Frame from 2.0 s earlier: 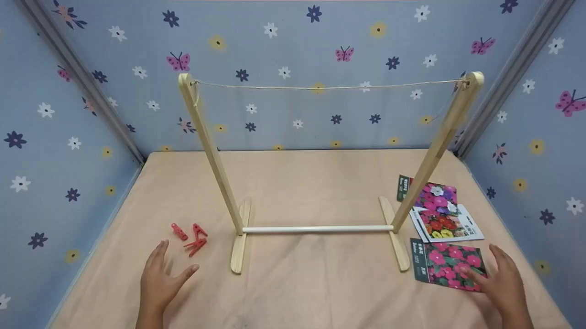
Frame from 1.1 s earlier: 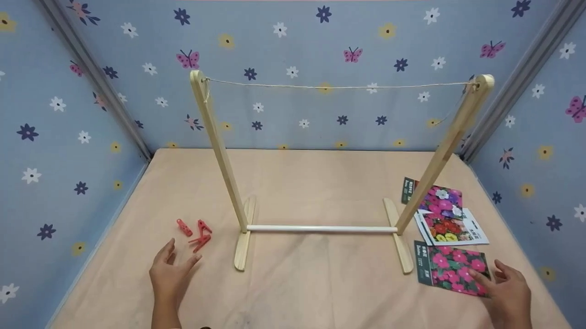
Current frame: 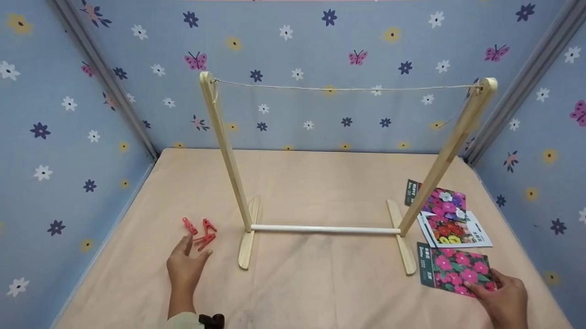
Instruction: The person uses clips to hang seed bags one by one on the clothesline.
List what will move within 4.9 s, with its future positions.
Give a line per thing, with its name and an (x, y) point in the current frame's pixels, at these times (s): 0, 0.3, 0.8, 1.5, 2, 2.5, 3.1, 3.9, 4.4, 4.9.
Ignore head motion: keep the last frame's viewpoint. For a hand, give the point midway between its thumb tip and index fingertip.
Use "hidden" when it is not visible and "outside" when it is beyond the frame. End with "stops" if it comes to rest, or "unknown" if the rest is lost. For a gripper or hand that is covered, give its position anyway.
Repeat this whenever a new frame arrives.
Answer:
dark green seed packet with pink flowers: (456, 270) (456, 269) (457, 270) (460, 269) (459, 268) (462, 266) (447, 262) (415, 245) (398, 237) (383, 219)
red clothespin: (205, 241) (205, 241) (206, 241) (204, 239) (203, 239) (202, 239) (213, 237) (235, 239) (239, 230) (229, 212)
left hand: (195, 238) (196, 237) (197, 238) (195, 237) (195, 237) (194, 236) (206, 236) (225, 236) (226, 229) (219, 209)
right hand: (472, 269) (471, 270) (473, 266) (480, 264) (481, 261) (483, 259) (466, 247) (432, 243) (418, 236) (400, 216)

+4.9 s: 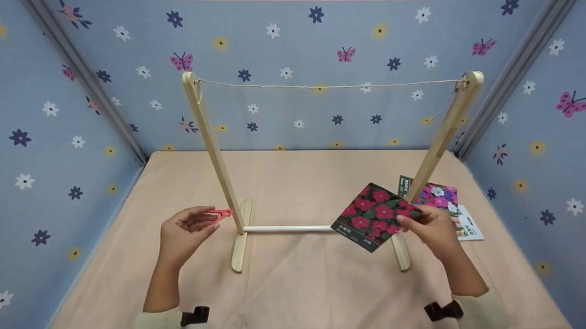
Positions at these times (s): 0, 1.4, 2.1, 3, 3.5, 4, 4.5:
dark green seed packet with pink flowers: (375, 217) (321, 179) (297, 155) (270, 133) (260, 130) (257, 133) (255, 127)
red clothespin: (220, 215) (200, 113) (196, 75) (214, 79) stops
left hand: (210, 212) (186, 111) (179, 67) (197, 70) (198, 66) (196, 64) (200, 66)
right hand: (392, 213) (332, 168) (307, 144) (281, 121) (272, 117) (270, 119) (267, 112)

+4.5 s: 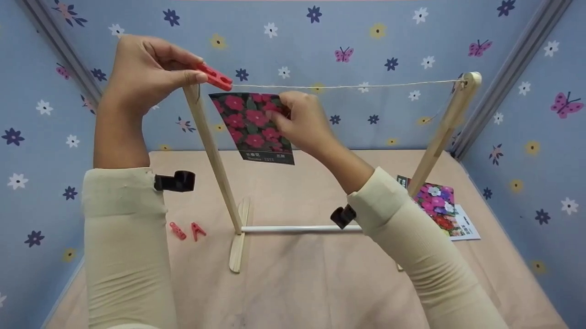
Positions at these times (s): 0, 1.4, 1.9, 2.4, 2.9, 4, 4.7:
dark green seed packet with pink flowers: (254, 127) (244, 124) (242, 124) (240, 126) (241, 122) (238, 126) (238, 126)
left hand: (197, 65) (205, 70) (204, 69) (206, 71) (204, 73) (176, 109) (188, 172)
right hand: (265, 112) (255, 109) (253, 110) (249, 115) (261, 114) (309, 154) (348, 185)

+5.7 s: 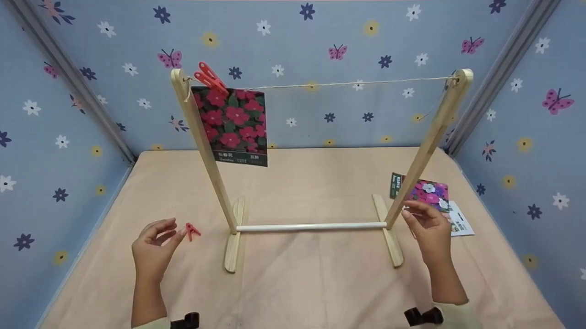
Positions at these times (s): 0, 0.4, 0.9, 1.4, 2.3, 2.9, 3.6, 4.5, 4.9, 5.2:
white seed packet with red and yellow flowers: (458, 220) (458, 220) (458, 220) (458, 220) (439, 220) (440, 225) (440, 233) (445, 239) stops
left hand: (175, 221) (174, 229) (173, 233) (173, 235) (173, 231) (184, 226) (186, 226) (185, 231) stops
right hand: (398, 202) (419, 208) (435, 218) (442, 222) (435, 226) (439, 233) (448, 242) (456, 245) (449, 244) (450, 241)

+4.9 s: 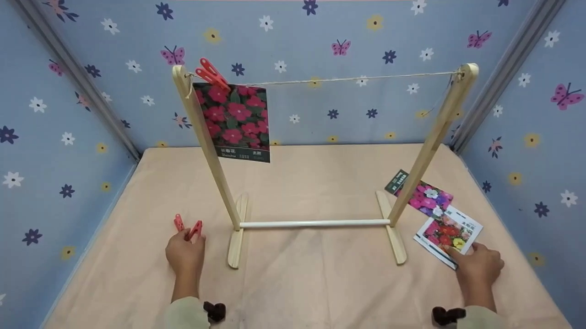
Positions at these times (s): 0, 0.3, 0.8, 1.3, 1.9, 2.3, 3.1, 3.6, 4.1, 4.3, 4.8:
white seed packet with red and yellow flowers: (448, 236) (446, 236) (445, 235) (444, 233) (456, 236) (461, 237) (481, 236) (477, 223) (469, 217) (462, 212) (438, 210)
red clothespin: (196, 228) (195, 229) (194, 230) (194, 230) (195, 228) (196, 235) (195, 228) (194, 220) (197, 216) (201, 213) (211, 209)
left hand: (191, 229) (190, 229) (190, 229) (190, 229) (190, 227) (186, 234) (187, 228) (185, 222) (187, 218) (190, 214) (199, 210)
right hand: (454, 242) (454, 239) (451, 236) (452, 235) (468, 241) (478, 243) (495, 247) (486, 238) (479, 231) (472, 227) (451, 222)

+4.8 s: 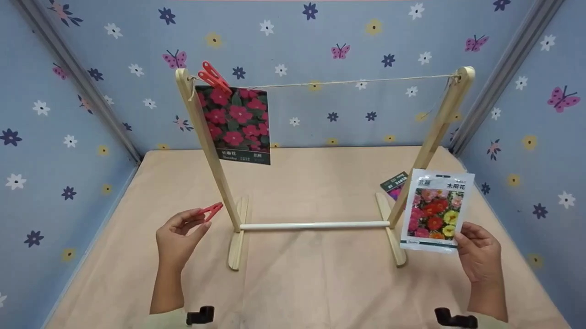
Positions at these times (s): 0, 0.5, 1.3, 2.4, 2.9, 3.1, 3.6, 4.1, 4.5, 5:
white seed packet with red and yellow flowers: (437, 211) (413, 206) (389, 181) (348, 166) (337, 154) (332, 149) (326, 140) (321, 133) (317, 127) (314, 126)
red clothespin: (211, 211) (225, 205) (242, 185) (259, 128) (262, 108) (264, 99) (276, 91) (288, 86) (292, 86) (295, 83)
left hand: (200, 212) (212, 206) (226, 186) (241, 128) (243, 107) (246, 99) (257, 88) (270, 83) (276, 82) (279, 80)
right hand: (450, 223) (428, 216) (406, 191) (373, 174) (363, 161) (359, 156) (351, 152) (345, 147) (341, 143) (338, 141)

